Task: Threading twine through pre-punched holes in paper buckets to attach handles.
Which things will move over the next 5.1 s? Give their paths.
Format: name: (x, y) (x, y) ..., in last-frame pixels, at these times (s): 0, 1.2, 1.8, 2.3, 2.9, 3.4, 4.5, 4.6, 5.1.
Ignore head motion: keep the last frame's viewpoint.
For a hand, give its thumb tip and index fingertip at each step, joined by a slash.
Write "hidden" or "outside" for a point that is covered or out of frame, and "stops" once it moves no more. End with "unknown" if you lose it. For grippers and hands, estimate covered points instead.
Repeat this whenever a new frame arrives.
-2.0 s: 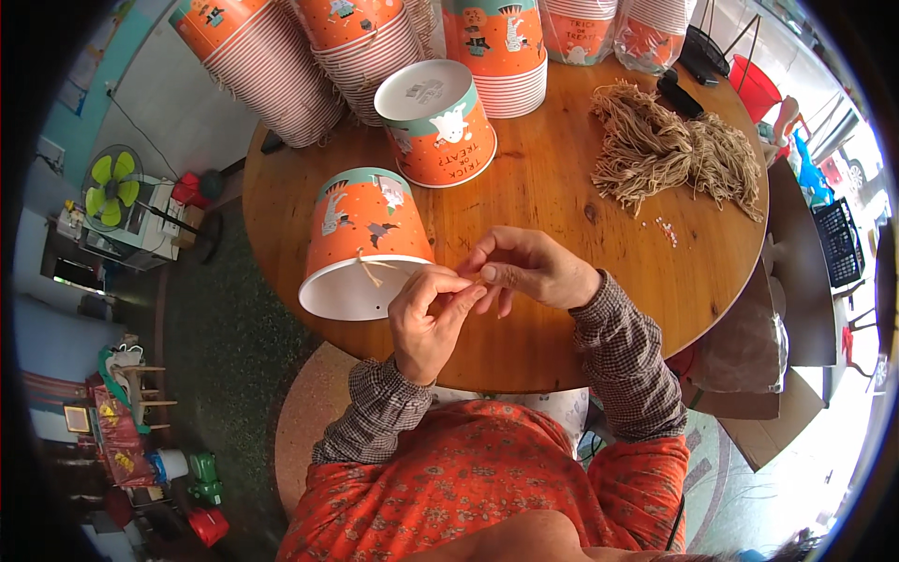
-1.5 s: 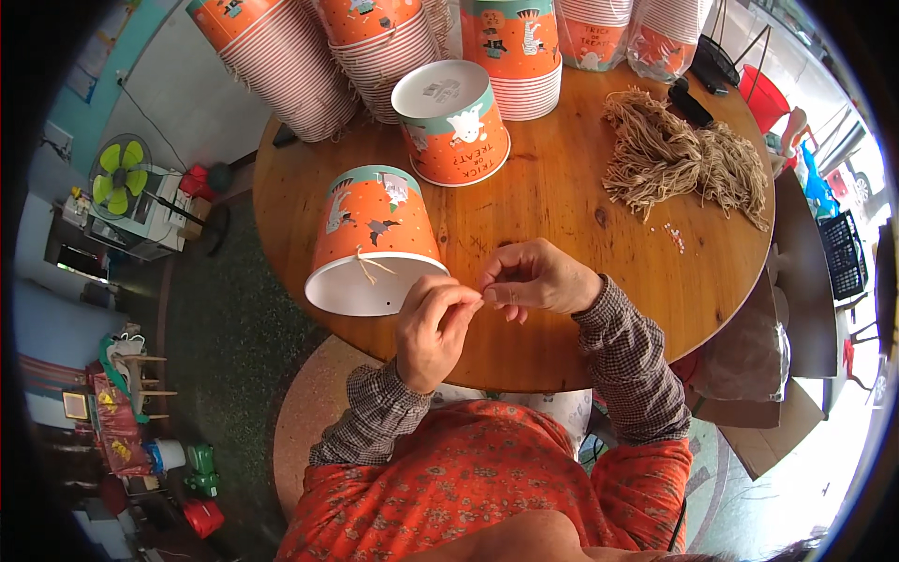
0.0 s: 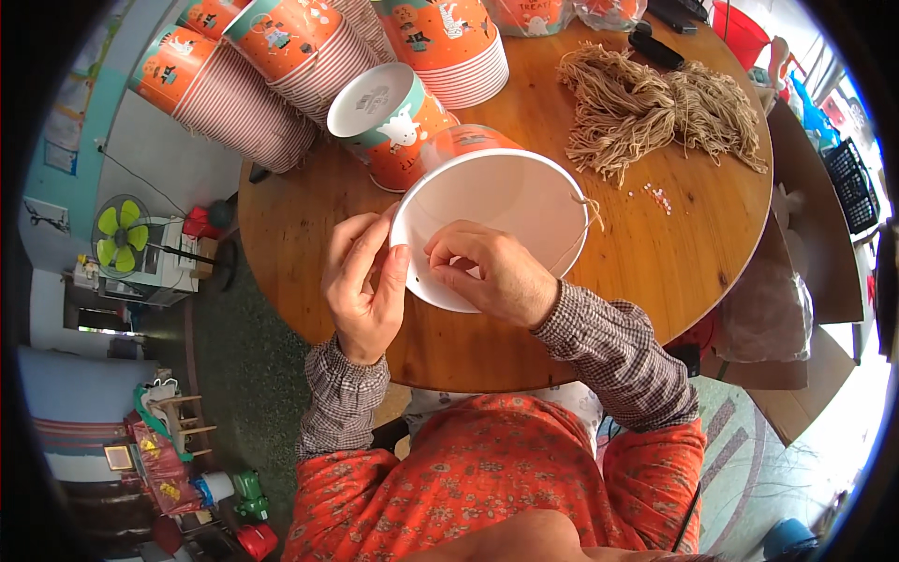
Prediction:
orange Halloween paper bucket: (485, 218) (401, 206) (405, 206) (393, 213) (384, 218) (414, 212) (413, 212) (420, 212) (421, 212)
piece of tan twine: (572, 246) (448, 189) (455, 189) (456, 188) (464, 175) (513, 195) (472, 174) (473, 181) (477, 214)
left hand: (403, 245)/(391, 211) (408, 236)/(411, 213) (418, 237)/(424, 211) (420, 233)/(433, 226) (396, 219)/(405, 224) (463, 258)/(466, 266) (489, 227)/(491, 239) (497, 244)/(503, 254) (480, 221)/(486, 234)
right hand: (443, 273)/(440, 265) (453, 241)/(457, 232) (452, 246)/(459, 238) (453, 248)/(456, 235) (478, 216)/(476, 204) (518, 182)/(509, 168) (496, 196)/(493, 185) (488, 187)/(492, 178) (526, 240)/(527, 220)

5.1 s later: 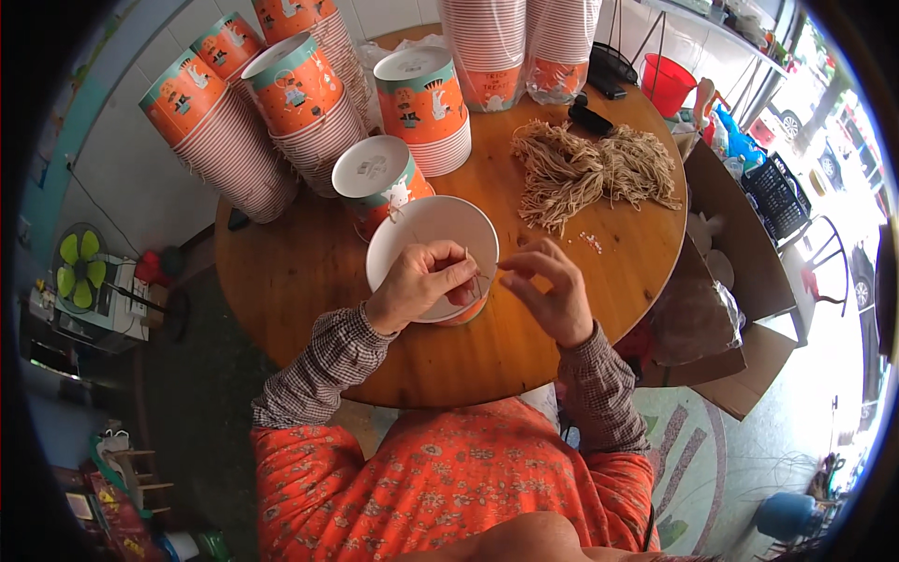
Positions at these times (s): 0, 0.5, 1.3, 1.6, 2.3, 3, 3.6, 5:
piece of tan twine: (469, 260) (479, 277) (453, 258) (456, 261) (459, 281) (451, 269) stops
left hand: (472, 265)/(475, 274) (475, 281)/(477, 282) (476, 292)/(480, 290) (463, 280)/(470, 282) (459, 283)/(455, 278) (455, 291)/(455, 282) (451, 274)/(460, 278) (466, 315)/(462, 310)
right hand: (504, 276)/(504, 263) (499, 275)/(502, 271) (487, 289)/(486, 277) (478, 286)/(476, 272) (477, 297)/(480, 289) (475, 295)/(478, 286) (475, 289)/(479, 277) (484, 275)/(488, 271)

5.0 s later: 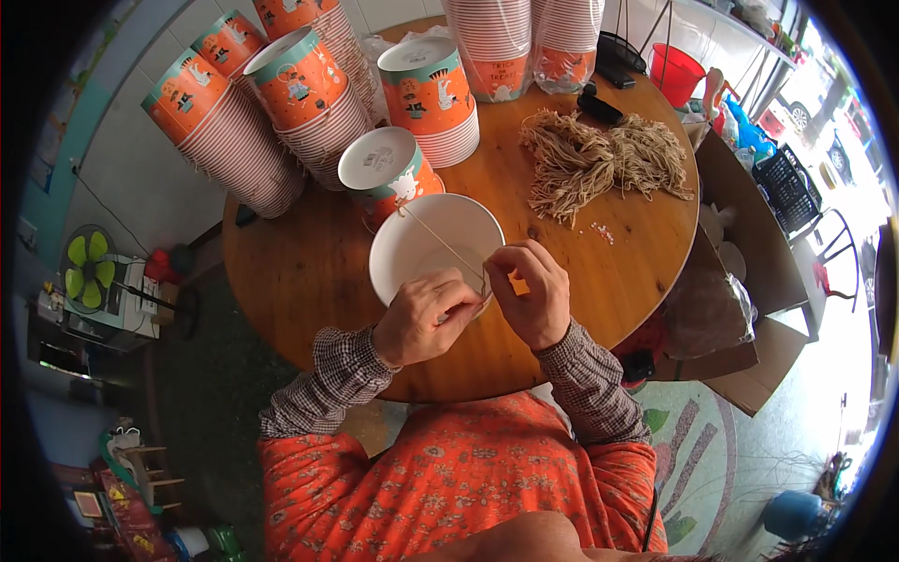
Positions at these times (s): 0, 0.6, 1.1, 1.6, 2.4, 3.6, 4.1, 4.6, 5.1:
orange Halloween paper bucket: (437, 257) (449, 259) (459, 265) (468, 265) (459, 250) (310, 40) (350, 30) (376, 27) (508, 192)
piece of tan twine: (459, 257) (472, 248) (464, 245) (511, 257) (477, 311) (250, 89) hidden hidden hidden
left hand: (475, 308)/(470, 303) (439, 295)/(438, 290) (454, 315)/(455, 307) (461, 332)/(457, 333) (454, 318)/(458, 304) (258, 91)/(245, 89) (304, 60)/(306, 47) (305, 66)/(308, 57) (418, 153)/(436, 111)
right hand: (493, 267)/(497, 262) (471, 284)/(475, 279) (456, 284)/(454, 268) (537, 174)/(539, 161) (522, 294)/(523, 295) (531, 277)/(532, 276) (532, 279)/(532, 277) (533, 277)/(534, 276) (531, 277)/(532, 269)

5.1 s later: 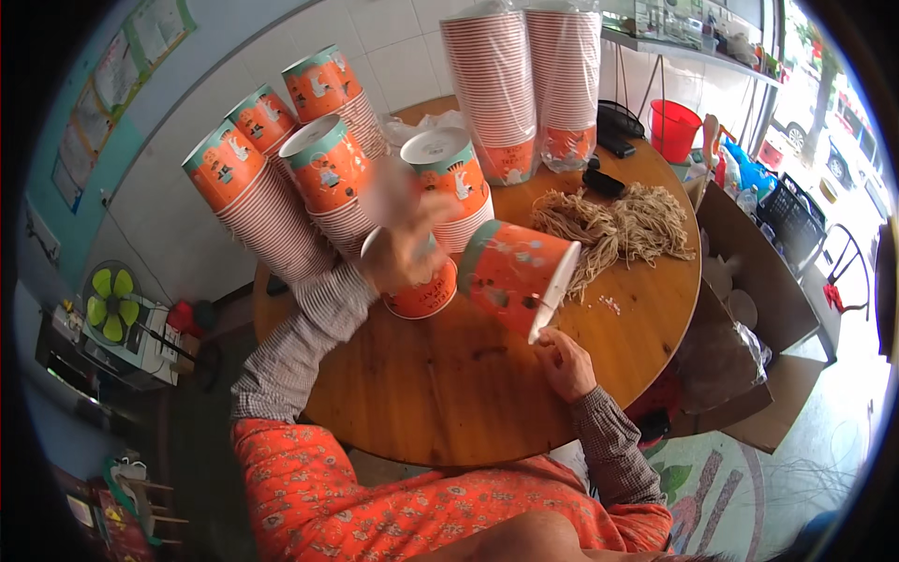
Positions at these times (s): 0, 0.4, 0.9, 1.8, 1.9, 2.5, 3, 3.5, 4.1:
orange Halloween paper bucket: (517, 277) (517, 277) (509, 256) (429, 135) (368, 101) (320, 159) (325, 160) stops
orange Halloween paper bucket: (416, 278) (416, 278) (416, 278) (416, 278) (416, 278) (416, 278) (416, 278) (406, 270) (433, 324)
left hand: (437, 244)/(451, 207) (531, 357)/(560, 346) (508, 302)/(504, 293) (372, 184)/(371, 184) (311, 160)/(315, 159) (289, 208)/(286, 209) (325, 171)/(314, 141) (395, 278)/(390, 268) (351, 324)/(360, 309)
right hand: (543, 350)/(544, 343) (540, 358)/(538, 342) (540, 351)/(541, 344) (547, 349)/(546, 342) (545, 348)/(545, 341) (542, 348)/(543, 341) (546, 347)/(545, 340) (546, 349)/(545, 343) (586, 317)/(587, 313)

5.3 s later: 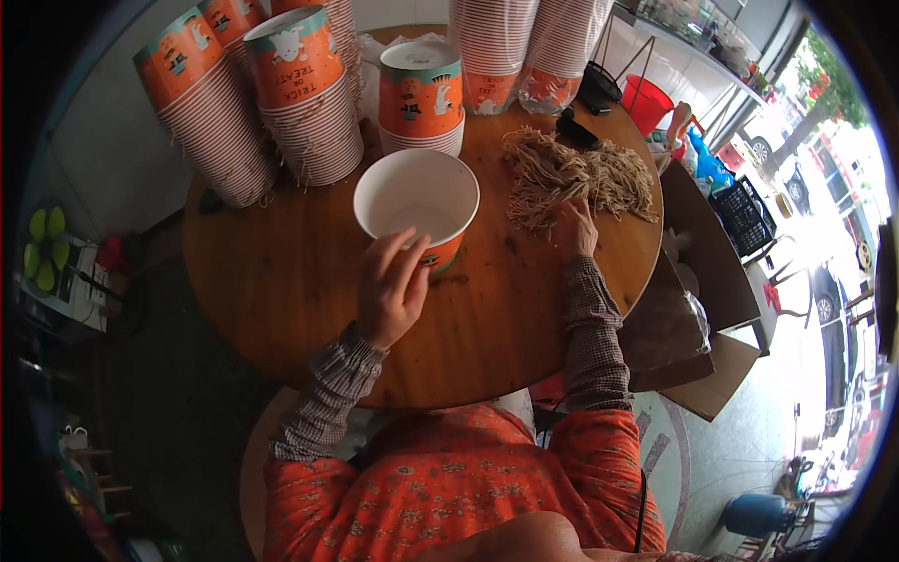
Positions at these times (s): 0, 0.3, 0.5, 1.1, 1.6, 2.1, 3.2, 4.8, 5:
orange Halloween paper bucket: (417, 209) (390, 193) (391, 190) (391, 190) (391, 190) (391, 190) (391, 190) (392, 203) (396, 202)
piece of tan twine: hidden (548, 216) (514, 220) (447, 248) (486, 228) (486, 230) (492, 232) (500, 225) (502, 224)
left hand: (414, 263)/(417, 238) (407, 237)/(416, 211) (436, 242)/(439, 228) (431, 259)/(440, 272) (419, 250)/(431, 270) (418, 254)/(426, 272) (417, 258)/(415, 254) (417, 243)/(414, 230) (419, 244)/(417, 230)
right hand: (559, 214)/(558, 206) (544, 213)/(543, 210) (487, 237)/(487, 232) (454, 238)/(451, 228) (441, 259)/(440, 260) (439, 261)/(440, 261) (433, 263)/(436, 261) (441, 234)/(444, 229) (440, 234)/(444, 230)

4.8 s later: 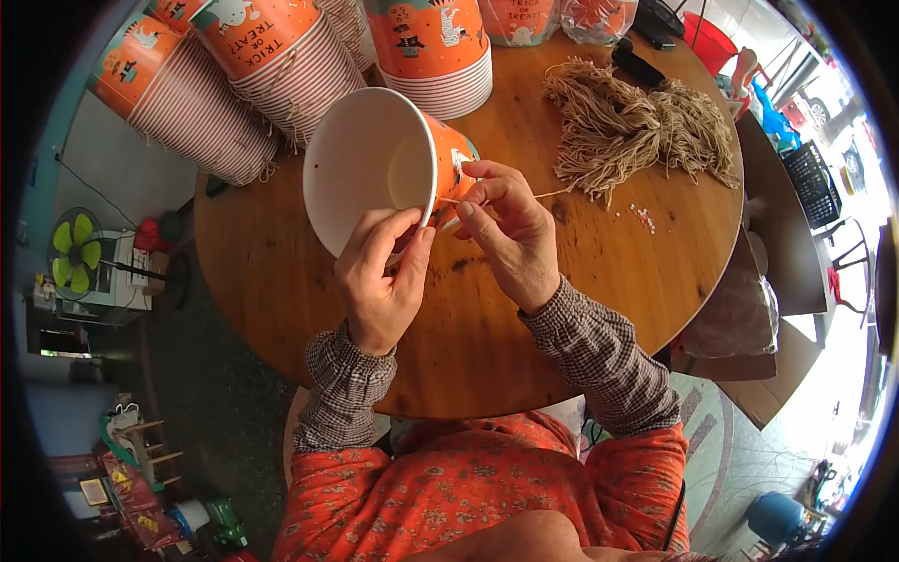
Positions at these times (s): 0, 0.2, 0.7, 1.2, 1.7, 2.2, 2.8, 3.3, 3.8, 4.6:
orange Halloween paper bucket: (388, 171) (394, 170) (396, 172) (375, 203) (365, 203) (373, 190) (350, 212) (344, 218) (372, 208) (381, 203)
piece of tan twine: (545, 195) (548, 194) (546, 196) (529, 192) (519, 221) (530, 207) (533, 209) (512, 229) (468, 228) (464, 245)
left hand: (423, 227)/(418, 208) (427, 227)/(422, 209) (441, 236)/(435, 216) (420, 233)/(424, 214) (426, 226)/(423, 226) (441, 225)/(443, 219) (422, 206)/(428, 190) (420, 204)/(421, 192) (434, 214)/(437, 198) (440, 229)/(438, 223)
right hand: (460, 211)/(464, 203) (459, 210)/(464, 203) (457, 215)/(466, 206) (445, 236)/(451, 225) (428, 270)/(421, 247) (456, 217)/(455, 220) (461, 232)/(462, 226) (455, 271)/(439, 258) (465, 211)/(472, 203) (465, 216)/(470, 210)

